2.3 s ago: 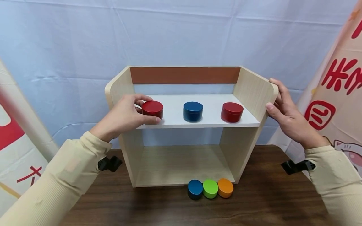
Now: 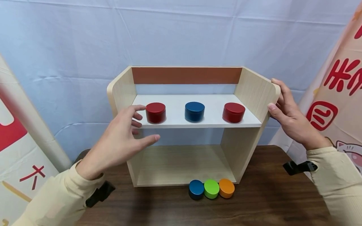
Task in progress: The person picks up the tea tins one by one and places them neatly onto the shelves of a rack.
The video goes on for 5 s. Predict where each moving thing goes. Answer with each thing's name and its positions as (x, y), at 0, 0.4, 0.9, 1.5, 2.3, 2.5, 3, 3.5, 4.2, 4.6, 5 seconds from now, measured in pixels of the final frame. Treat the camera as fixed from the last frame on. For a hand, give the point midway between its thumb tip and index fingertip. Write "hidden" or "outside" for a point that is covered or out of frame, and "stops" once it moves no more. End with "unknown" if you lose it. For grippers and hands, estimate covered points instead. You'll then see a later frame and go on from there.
blue round tea tin: (196, 190) (196, 190) (196, 190) (196, 190) (197, 189) (197, 188) (197, 188) (193, 170) (210, 160) (214, 163) (216, 164)
left hand: (158, 122) (169, 145) (183, 175) (196, 189) (203, 188) (203, 189) (203, 191) (200, 172) (215, 163) (219, 165) (221, 167)

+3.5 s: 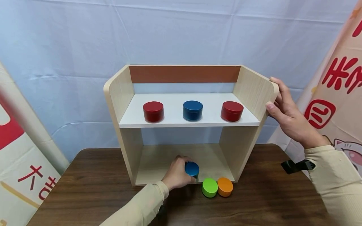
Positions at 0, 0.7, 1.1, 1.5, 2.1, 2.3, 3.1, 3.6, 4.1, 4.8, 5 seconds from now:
blue round tea tin: (192, 169) (208, 158) (212, 161) (215, 163) (214, 165) stops
left hand: (198, 171) (213, 162) (217, 164) (220, 166) (219, 168) (219, 168) (202, 165) (208, 181) (216, 188) (218, 189) (215, 183)

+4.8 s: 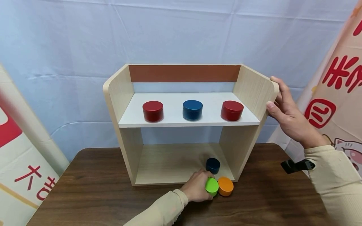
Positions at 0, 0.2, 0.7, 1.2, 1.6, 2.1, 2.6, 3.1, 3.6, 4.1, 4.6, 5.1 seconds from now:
green round tea tin: (212, 186) (210, 181) (198, 164) (189, 162) (188, 163) stops
left hand: (218, 189) (215, 183) (204, 166) (194, 164) (193, 165) (192, 166) (200, 163) (220, 179) (229, 185) (231, 187) (232, 189) (230, 191)

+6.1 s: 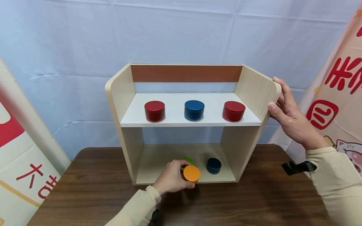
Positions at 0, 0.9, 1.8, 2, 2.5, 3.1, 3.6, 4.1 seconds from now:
orange round tea tin: (191, 174) (164, 158) (163, 159) (163, 159) (164, 160) (163, 164) stops
left hand: (198, 176) (171, 160) (169, 160) (169, 160) (170, 162) (170, 165) (170, 165) (170, 162)

